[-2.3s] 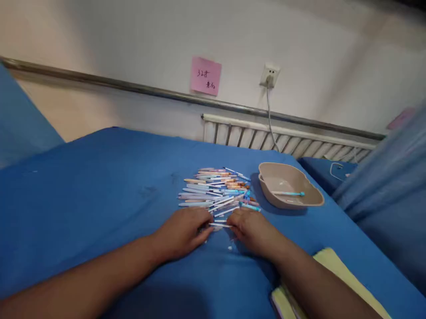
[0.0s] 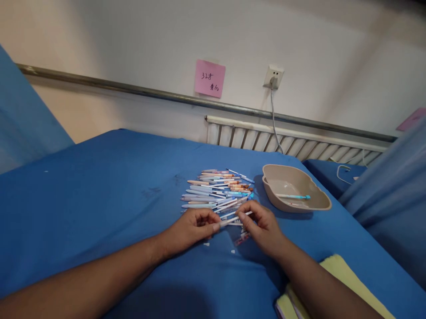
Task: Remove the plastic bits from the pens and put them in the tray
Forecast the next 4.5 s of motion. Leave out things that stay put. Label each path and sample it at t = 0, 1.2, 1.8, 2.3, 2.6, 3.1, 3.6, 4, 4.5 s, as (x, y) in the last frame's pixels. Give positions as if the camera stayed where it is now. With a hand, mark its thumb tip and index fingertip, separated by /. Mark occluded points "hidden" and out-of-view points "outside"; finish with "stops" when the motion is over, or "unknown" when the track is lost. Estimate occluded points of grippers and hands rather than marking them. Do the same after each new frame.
translucent pen barrel: (220, 225) (213, 231) (213, 233) (214, 231) (213, 231) (215, 230) (215, 231) (216, 233) (223, 233)
white pen refill: (238, 217) (228, 225) (228, 225) (231, 222) (234, 221) (241, 218) (239, 219) (229, 228) (234, 225)
left hand: (222, 227)/(221, 228) (220, 226)/(225, 238) (221, 226)/(227, 241) (219, 224)/(225, 236) (219, 223)/(225, 236) (219, 224)/(225, 234) (219, 223)/(225, 235) (221, 227)/(223, 238) (223, 238)/(227, 241)
right hand: (240, 215)/(239, 220) (233, 220)/(228, 226) (231, 221)/(227, 226) (231, 221)/(233, 219) (236, 217)/(239, 220) (244, 212)/(247, 216) (243, 213)/(246, 218) (230, 235)/(223, 224) (238, 254)/(232, 204)

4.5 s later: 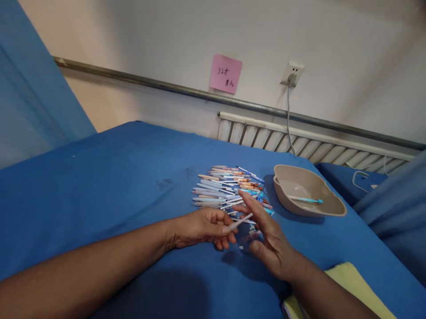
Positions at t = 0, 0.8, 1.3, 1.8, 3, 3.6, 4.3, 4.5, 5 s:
translucent pen barrel: (233, 226) (225, 212) (226, 211) (223, 208) (222, 214) (229, 213) stops
white pen refill: (244, 219) (235, 197) (234, 198) (235, 200) (234, 215) hidden hidden hidden hidden
pink pen cap: (252, 236) (252, 236) (250, 235) (255, 197) (244, 216) stops
left hand: (233, 230)/(236, 234) (229, 213)/(230, 214) (229, 213)/(229, 214) (230, 210)/(228, 212) (230, 219)/(232, 220) (229, 207)/(230, 207) (229, 206)/(228, 206) (231, 217)/(227, 210) (230, 209)/(229, 208)
right hand: (249, 246)/(244, 199) (257, 213)/(256, 215) (256, 237)/(254, 237) (261, 200)/(253, 194) (246, 220)/(238, 217) stops

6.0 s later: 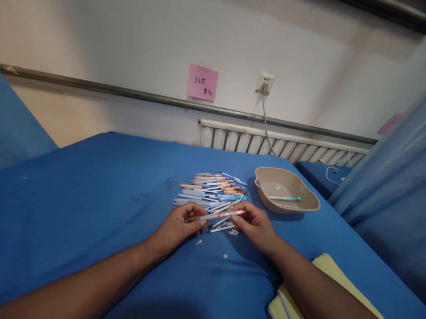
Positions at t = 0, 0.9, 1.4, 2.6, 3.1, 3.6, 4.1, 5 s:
translucent pen barrel: (205, 217) (208, 227) (273, 187) (274, 198) stops
pink pen cap: (230, 214) (223, 226) (282, 186) hidden hidden hidden hidden hidden
white pen refill with dark tip: (222, 229) (222, 229) (222, 229) (222, 229) (220, 234) (221, 236) (225, 236) (225, 216)
left hand: (209, 222)/(205, 217) (209, 233)/(215, 214) (207, 226)/(211, 230) (198, 208)/(201, 204) (195, 205)/(197, 199) (199, 223)/(203, 225) (200, 228)/(197, 231) (200, 228)/(199, 229)
right hand: (232, 217)/(231, 216) (227, 234)/(219, 229) (281, 188)/(278, 188) (234, 227)/(228, 228) (236, 230)/(231, 234) (239, 232)/(233, 234) (239, 229)/(232, 231) (234, 223)/(228, 221)

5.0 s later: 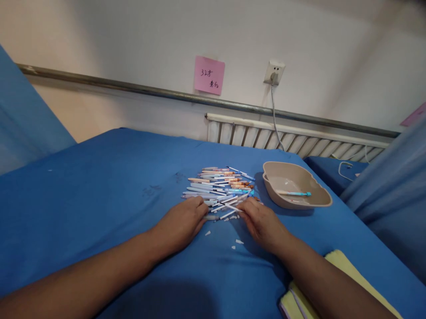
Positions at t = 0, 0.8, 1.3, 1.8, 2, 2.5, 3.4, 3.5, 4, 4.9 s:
white pen refill with dark tip: (233, 208) (236, 207) (237, 207) (243, 204) (245, 205) (246, 210) (249, 204) (247, 205) (235, 214) (232, 226)
frosted pen barrel: (211, 217) (212, 210) (215, 209) (202, 211) (202, 211) hidden hidden hidden hidden hidden
translucent grey pen barrel: hidden hidden hidden hidden hidden hidden (210, 200) (209, 203) (214, 214) (217, 225)
left hand: (208, 219)/(207, 220) (212, 207)/(209, 208) (213, 208)/(211, 207) (199, 192)/(195, 192) (202, 194)/(196, 193) (203, 193)/(202, 189) (212, 205)/(214, 199) (213, 207)/(215, 202) (217, 218)/(221, 213) (222, 229)/(223, 229)
right hand: (242, 215)/(235, 213) (245, 210)/(241, 213) (245, 211)/(240, 213) (250, 206)/(247, 209) (251, 206)/(248, 209) (255, 209)/(254, 216) (255, 204)/(254, 210) (254, 205)/(252, 210) (244, 213)/(243, 220) (238, 222)/(233, 222)

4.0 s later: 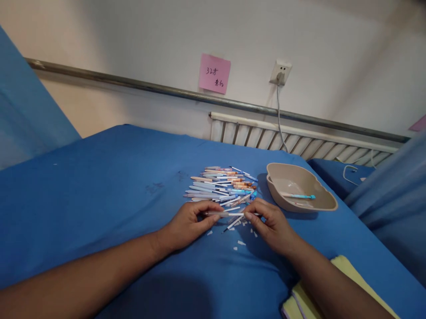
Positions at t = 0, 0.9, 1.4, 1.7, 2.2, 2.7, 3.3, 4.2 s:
white pen refill with dark tip: (238, 214) (234, 227) (241, 217) (247, 214) (249, 195) (258, 186) (248, 196) (245, 198)
translucent grey pen barrel: (216, 214) (220, 225) (207, 202) hidden hidden hidden hidden hidden
left hand: (219, 218)/(224, 213) (225, 229)/(226, 229) (207, 192)/(202, 192) (206, 190)/(202, 186) (212, 201)/(216, 196) (216, 211)/(220, 206) (201, 187)/(199, 183) (203, 199)/(207, 203)
right hand: (248, 214)/(246, 221) (241, 223)/(236, 223) (252, 216)/(247, 218) (257, 218)/(254, 223) (256, 201)/(254, 203) (262, 192)/(259, 195) (254, 201)/(251, 205) (252, 204)/(249, 208)

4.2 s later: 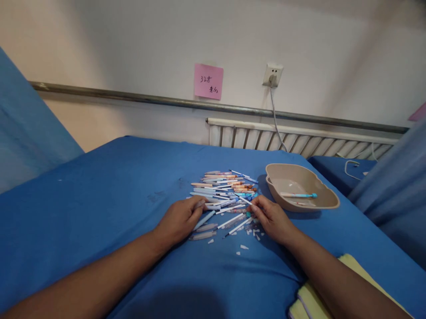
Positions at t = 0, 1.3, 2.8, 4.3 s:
white pen refill with dark tip: (246, 201) (244, 203) (242, 206) (238, 214)
right hand: (253, 207)/(251, 211) (251, 208)/(249, 213) (249, 210)/(248, 215) (248, 217)/(241, 220)

